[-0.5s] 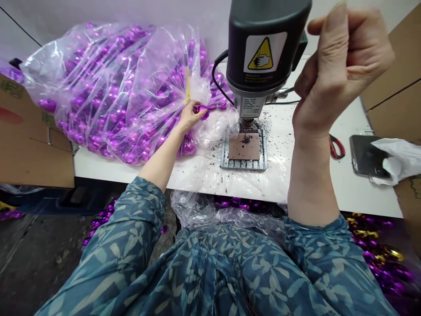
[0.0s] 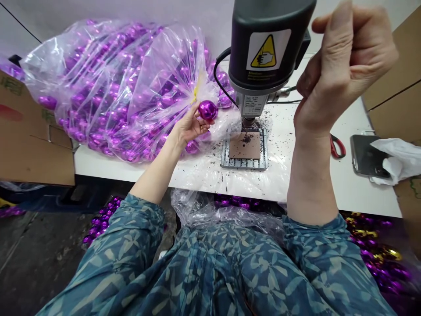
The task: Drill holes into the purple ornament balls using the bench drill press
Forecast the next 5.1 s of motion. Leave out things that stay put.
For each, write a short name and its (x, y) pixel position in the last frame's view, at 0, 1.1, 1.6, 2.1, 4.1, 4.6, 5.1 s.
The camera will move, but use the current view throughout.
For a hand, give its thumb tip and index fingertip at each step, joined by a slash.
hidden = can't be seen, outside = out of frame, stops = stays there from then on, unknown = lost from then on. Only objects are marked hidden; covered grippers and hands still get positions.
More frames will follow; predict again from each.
shiny purple ornament ball: (208, 111) (242, 139) (237, 139) (245, 141) (252, 199) hidden hidden
left hand: (203, 101)/(210, 109) (245, 143)/(240, 132) (238, 138)/(235, 133) (248, 147)/(243, 134) (252, 204)/(255, 191) (219, 125)/(225, 121) (222, 109)/(218, 99)
right hand: (346, 2)/(310, 28) (334, 12)/(312, 44) (334, 5)/(326, 49) outside/(333, 26) unknown

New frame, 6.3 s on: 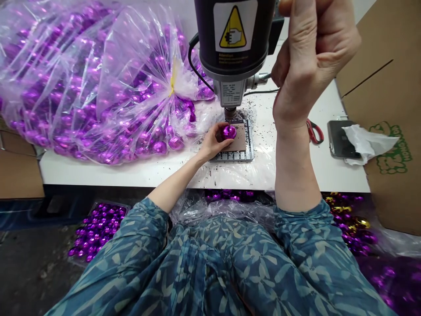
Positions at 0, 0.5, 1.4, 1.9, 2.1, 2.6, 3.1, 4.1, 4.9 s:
shiny purple ornament ball: (230, 133) (230, 133) (231, 133) (244, 196) hidden hidden hidden hidden hidden
shiny purple ornament ball: hidden hidden hidden hidden hidden hidden (191, 107) (215, 132) (228, 132)
drill press feed lever: (270, 75) (267, 82) (264, 91) (268, 77) (270, 72) (268, 69) (269, 69) (270, 72) (271, 73)
left hand: (233, 141)/(228, 126) (235, 142)/(228, 125) (235, 142)/(228, 127) (241, 194)/(242, 179) (244, 216)/(250, 203) (192, 117)/(193, 110) (196, 117)/(193, 102) (218, 136)/(212, 123) (231, 141)/(226, 123)
right hand: outside/(278, 13) (300, 37)/(277, 44) (278, 100)/(267, 92) unknown

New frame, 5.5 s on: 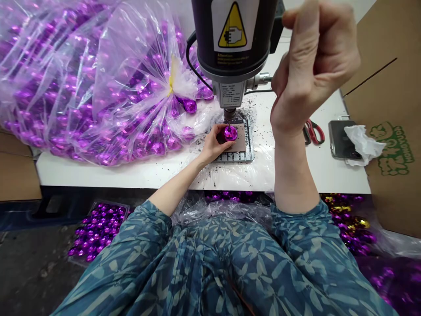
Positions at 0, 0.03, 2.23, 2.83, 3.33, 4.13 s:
shiny purple ornament ball: hidden hidden (194, 101) (225, 129) (230, 134) (230, 134)
drill press feed lever: (270, 80) (270, 81) (271, 69) (272, 73) (271, 74) (267, 86)
left hand: (235, 143)/(227, 127) (235, 143)/(227, 127) (198, 97)/(195, 95) (226, 134)/(222, 123) (233, 143)/(226, 127) (235, 141)/(228, 127)
right hand: (315, 8)/(285, 20) (314, 16)/(285, 25) outside outside outside/(295, 18) (291, 85)/(278, 74)

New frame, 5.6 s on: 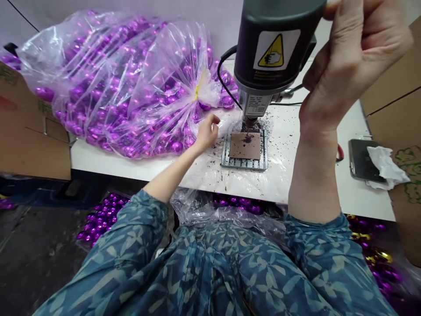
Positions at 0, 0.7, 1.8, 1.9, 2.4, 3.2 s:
shiny purple ornament ball: hidden hidden (239, 138) (241, 139) (246, 142) (246, 142)
drill press feed lever: (299, 87) (301, 85) (299, 89) (299, 89) (299, 90) (296, 100)
left hand: (216, 126)/(221, 123) (210, 106)/(212, 99) (240, 140)/(231, 132) (242, 143)/(234, 134) (249, 151)/(244, 135) (249, 151)/(243, 135)
right hand: outside/(324, 21) outside/(319, 19) (353, 0)/(329, 31) outside/(333, 29) outside/(345, 52) (336, 78)/(313, 70)

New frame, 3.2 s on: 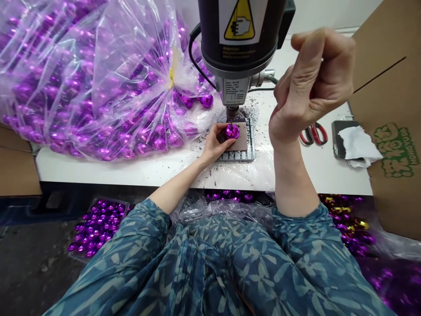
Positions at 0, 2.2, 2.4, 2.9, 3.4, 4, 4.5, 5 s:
shiny purple ornament ball: (207, 100) (204, 91) (201, 106) (224, 129) (232, 131) (232, 133) (232, 132) (253, 200)
drill press feed lever: (274, 81) (278, 68) (279, 67) (279, 70) (279, 70) (273, 83) (270, 89) (273, 84)
left hand: (236, 141)/(228, 126) (209, 90)/(208, 86) (195, 97)/(204, 99) (226, 131)/(222, 122) (235, 138)/(231, 124) (235, 139)/(229, 126) (235, 139)/(229, 126) (254, 209)/(257, 200)
right hand: (316, 48)/(291, 41) outside outside outside outside/(302, 9) (303, 64)/(283, 57) (290, 94)/(277, 89) unknown

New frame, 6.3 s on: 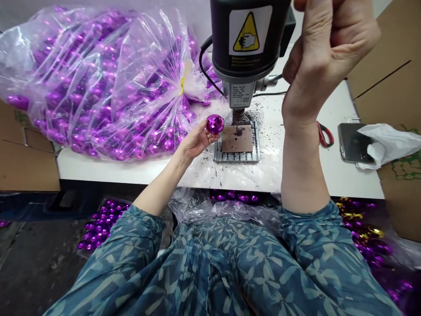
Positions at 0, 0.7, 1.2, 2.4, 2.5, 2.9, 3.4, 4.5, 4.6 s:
shiny purple ornament ball: (214, 125) (228, 136) (235, 134) (237, 134) (238, 133) (238, 152) hidden hidden hidden
drill press feed lever: (281, 75) (282, 78) (283, 79) (276, 90) (275, 92) (277, 86) (279, 78) stops
left hand: (206, 116)/(217, 120) (232, 139)/(226, 130) (239, 141)/(231, 128) (242, 141)/(234, 129) (242, 142)/(234, 129) (245, 164)/(238, 150) (224, 200)/(227, 194) (211, 105)/(210, 92) unknown
right hand: outside/(292, 15) outside/(311, 38) outside/(311, 45) (294, 98)/(281, 90) (292, 101)/(278, 93) unknown

